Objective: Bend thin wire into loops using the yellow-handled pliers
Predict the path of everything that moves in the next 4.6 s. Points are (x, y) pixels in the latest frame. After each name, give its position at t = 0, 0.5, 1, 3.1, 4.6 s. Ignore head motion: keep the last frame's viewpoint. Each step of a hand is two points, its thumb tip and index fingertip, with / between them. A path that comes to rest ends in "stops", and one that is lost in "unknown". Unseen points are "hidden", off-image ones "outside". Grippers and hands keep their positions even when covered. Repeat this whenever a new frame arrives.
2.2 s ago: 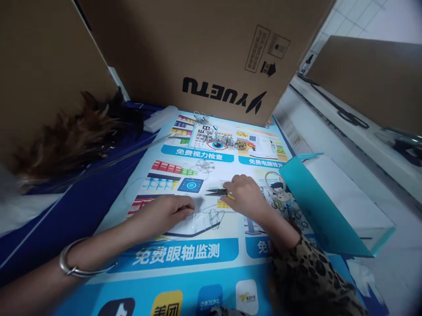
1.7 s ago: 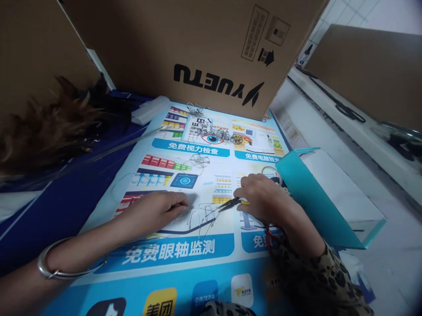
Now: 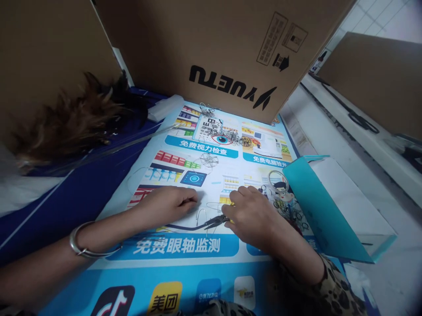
yellow-handled pliers: (220, 219) (230, 202) (217, 204) (236, 174) (228, 172)
thin silver wire loop: (204, 213) (206, 209) (202, 203) (206, 170) (208, 173)
left hand: (194, 203)/(194, 208) (195, 203)/(194, 207) (194, 202)/(196, 206) (188, 164)/(188, 167) (195, 170)/(196, 175)
right hand: (228, 222)/(230, 216) (233, 204)/(237, 200) (220, 207)/(222, 198) (234, 179)/(240, 173) (228, 177)/(230, 176)

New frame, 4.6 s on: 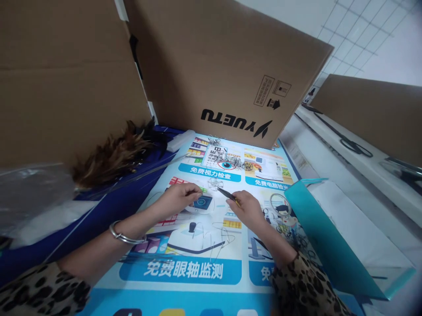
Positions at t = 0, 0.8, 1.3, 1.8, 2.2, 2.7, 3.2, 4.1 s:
yellow-handled pliers: (230, 196) (222, 202) (234, 193) (234, 191) (232, 194) (235, 196) (230, 197) (241, 228)
thin silver wire loop: (212, 197) (210, 214) (221, 202) (220, 202) (220, 205) (221, 206) (216, 209) (213, 213)
bundle of short dark wires: (145, 260) (145, 260) (145, 260) (161, 264) (172, 293) (187, 300) stops
left hand: (201, 194)/(202, 198) (206, 209)/(209, 213) (149, 248)/(168, 234) (148, 263)/(159, 257) (162, 291)/(159, 301) (195, 254)/(194, 258) (214, 204)/(213, 213) (204, 201)/(202, 207)
right hand: (230, 200)/(232, 199) (217, 211)/(220, 213) (228, 200)/(229, 201) (229, 199)/(230, 201) (229, 201)/(229, 202) (231, 201)/(230, 202) (225, 207)/(225, 207) (246, 232)/(249, 225)

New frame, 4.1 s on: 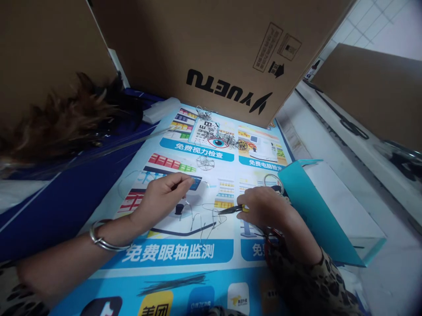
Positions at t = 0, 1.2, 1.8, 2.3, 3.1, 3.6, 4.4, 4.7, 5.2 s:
yellow-handled pliers: (235, 209) (226, 197) (226, 207) (230, 198) (234, 192) (227, 196) (225, 183) (222, 186) (222, 187)
left hand: (192, 181)/(191, 188) (192, 179)/(191, 189) (189, 179)/(189, 187) (189, 177)/(190, 183) (190, 177)/(189, 186) (191, 177)/(189, 186) (201, 189)/(206, 194) (199, 188)/(203, 193) (196, 191)/(198, 201)
right hand: (240, 213)/(243, 206) (228, 204)/(227, 200) (231, 212)/(229, 208) (234, 201)/(238, 197) (239, 196)/(243, 192) (240, 195)/(238, 198) (226, 188)/(233, 187) (224, 190)/(230, 190) (218, 194)/(223, 196)

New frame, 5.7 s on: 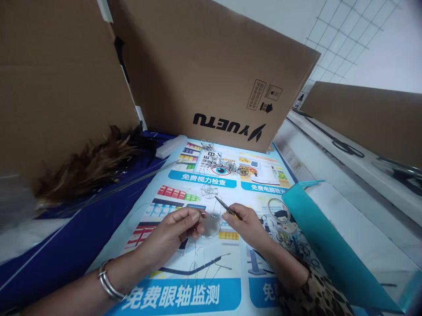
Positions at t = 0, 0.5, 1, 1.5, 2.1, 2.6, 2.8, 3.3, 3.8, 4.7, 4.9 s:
yellow-handled pliers: (229, 210) (226, 213) (227, 212) (222, 218) (228, 211) (220, 225) stops
thin silver wire loop: (210, 226) (207, 223) (205, 228) (203, 232) (196, 235) stops
left hand: (199, 214)/(203, 221) (196, 211)/(199, 218) (199, 217)/(204, 219) (201, 222)/(207, 221) (199, 219)/(201, 225) (197, 219)/(196, 230) (197, 218)/(194, 229) (197, 216)/(197, 226) stops
right hand: (226, 215)/(230, 220) (222, 218)/(229, 223) (223, 218)/(228, 224) (218, 224)/(225, 230) (223, 217)/(225, 220) (216, 233)/(217, 228) (216, 233)/(217, 226) (218, 231)/(219, 225) stops

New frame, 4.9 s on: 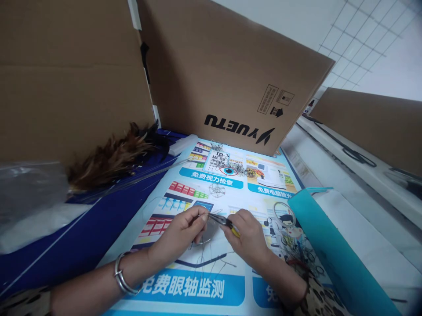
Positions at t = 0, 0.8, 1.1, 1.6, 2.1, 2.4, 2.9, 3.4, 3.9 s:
right hand: (226, 228)/(228, 223) (222, 229)/(226, 232) (225, 229)/(226, 222) (225, 228)/(229, 226) (224, 229)/(230, 233) (224, 230)/(231, 236) (224, 230)/(228, 228) (227, 230)/(230, 228) (226, 231)/(230, 231)

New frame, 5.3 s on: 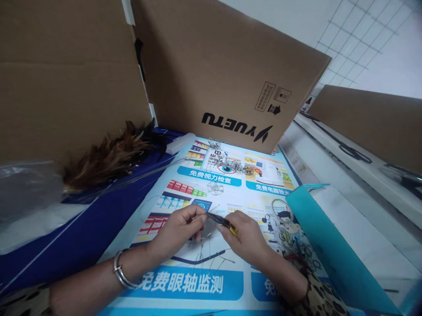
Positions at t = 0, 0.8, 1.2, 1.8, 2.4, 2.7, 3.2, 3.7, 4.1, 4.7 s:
yellow-handled pliers: (224, 222) (224, 222) (228, 217) (222, 220) (222, 220) (222, 220) (222, 220) (230, 214) (234, 210) (230, 217)
thin silver wire loop: (206, 226) (207, 226) (207, 218) (208, 224) (208, 227) (208, 227) (208, 228) (211, 228) (212, 231) (208, 228)
left hand: (208, 217)/(205, 221) (208, 218)/(205, 223) (205, 207)/(205, 213) (207, 211)/(208, 214) (208, 212)/(209, 217) (209, 213)/(209, 218) (209, 214)/(210, 219) (212, 218)/(210, 226) (214, 220)/(213, 228) (209, 213)/(207, 222)
right hand: (222, 228)/(226, 227) (224, 228)/(230, 227) (225, 222)/(228, 221) (212, 234)/(222, 219) (213, 236)/(222, 219) (213, 238)/(222, 218) (213, 237)/(222, 219) (219, 230)/(227, 213) (228, 217)/(231, 213) (228, 225)/(229, 222)

